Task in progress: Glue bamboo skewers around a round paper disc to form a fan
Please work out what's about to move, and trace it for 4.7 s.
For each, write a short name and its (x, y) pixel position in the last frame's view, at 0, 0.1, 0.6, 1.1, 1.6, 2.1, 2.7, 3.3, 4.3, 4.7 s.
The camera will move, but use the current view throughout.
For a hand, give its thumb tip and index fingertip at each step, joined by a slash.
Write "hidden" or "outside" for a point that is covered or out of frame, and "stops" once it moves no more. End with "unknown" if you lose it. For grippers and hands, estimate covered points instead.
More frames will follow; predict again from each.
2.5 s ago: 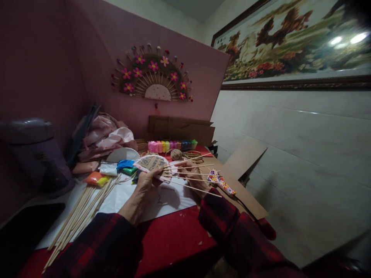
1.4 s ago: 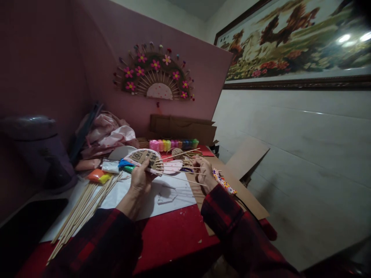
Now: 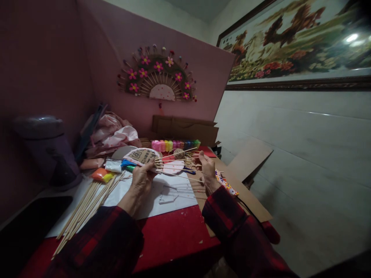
paper disc fan with bamboo skewers: (146, 160) (147, 159) (146, 158) (153, 159) (153, 159) (153, 160) (150, 159) (154, 160) stops
left hand: (154, 159)/(151, 157) (156, 160)/(151, 157) (155, 159)/(153, 155) (162, 161)/(159, 159) (162, 160)/(159, 158) (162, 161)/(158, 159) (157, 159)/(155, 158) (161, 160)/(158, 159) stops
right hand: (201, 150)/(194, 156) (206, 149)/(198, 153) (204, 152)/(200, 149) (183, 163)/(181, 164) (185, 163)/(181, 166) (186, 165)/(182, 166) (184, 166)/(181, 169) (183, 165)/(180, 166) (184, 165)/(180, 166) (186, 163)/(181, 165)

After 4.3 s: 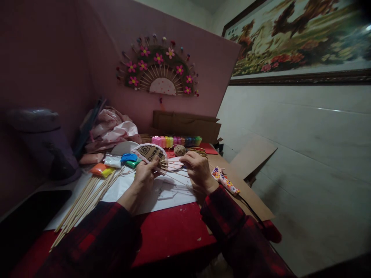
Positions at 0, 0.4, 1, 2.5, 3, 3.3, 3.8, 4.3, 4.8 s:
paper disc fan with bamboo skewers: (152, 156) (152, 157) (152, 157) (154, 155) (154, 156) (154, 154) (149, 152) (149, 152) (161, 157)
floral-patterned hot glue gun: (224, 178) (224, 178) (224, 178) (224, 178) (224, 178) (224, 178) (224, 178) (246, 165) (205, 163)
left hand: (161, 157)/(157, 157) (160, 157)/(158, 156) (158, 157)/(157, 155) (158, 155)/(158, 150) (162, 159)/(161, 154) (162, 159)/(160, 149) (158, 155)/(154, 148) (158, 154)/(154, 148) (166, 156)/(168, 157)
right hand: (184, 161)/(179, 162) (186, 160)/(181, 161) (188, 158)/(182, 158) (181, 157)/(179, 153) (183, 161)/(182, 156) (184, 158)/(182, 156) (227, 169)/(225, 169) (239, 164)/(237, 169) (199, 175)/(202, 178)

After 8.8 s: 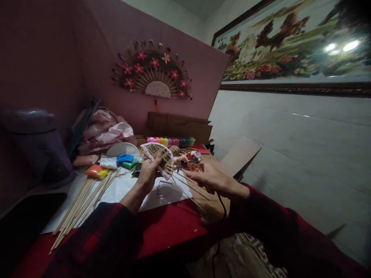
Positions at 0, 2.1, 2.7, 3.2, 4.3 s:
paper disc fan with bamboo skewers: (159, 157) (152, 155) stops
floral-patterned hot glue gun: (191, 161) (214, 172) stops
left hand: (164, 155)/(167, 157) (149, 152)/(153, 145) (148, 151)/(152, 144) (152, 155)/(154, 150) (154, 156)/(156, 152)
right hand: (184, 172)/(195, 178) (192, 174)/(189, 171) (195, 146)/(190, 148) (190, 151)/(191, 152) (185, 155)/(188, 155)

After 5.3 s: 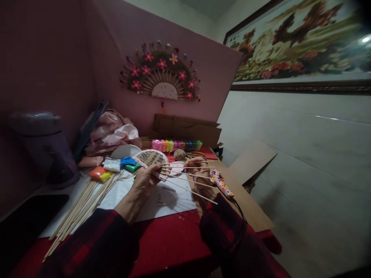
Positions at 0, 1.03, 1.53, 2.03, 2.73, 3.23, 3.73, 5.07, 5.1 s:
paper disc fan with bamboo skewers: (153, 161) (155, 161) (154, 161) (155, 161) (152, 159) (154, 160) (146, 156) (140, 158) (140, 158)
left hand: (162, 165)/(159, 157) (163, 165)/(160, 157) (165, 165)/(160, 156) (165, 166)/(161, 158) (161, 164)/(154, 153) (162, 164)/(157, 155) (155, 160)/(151, 153) (152, 160)/(144, 157) (152, 160)/(144, 157)

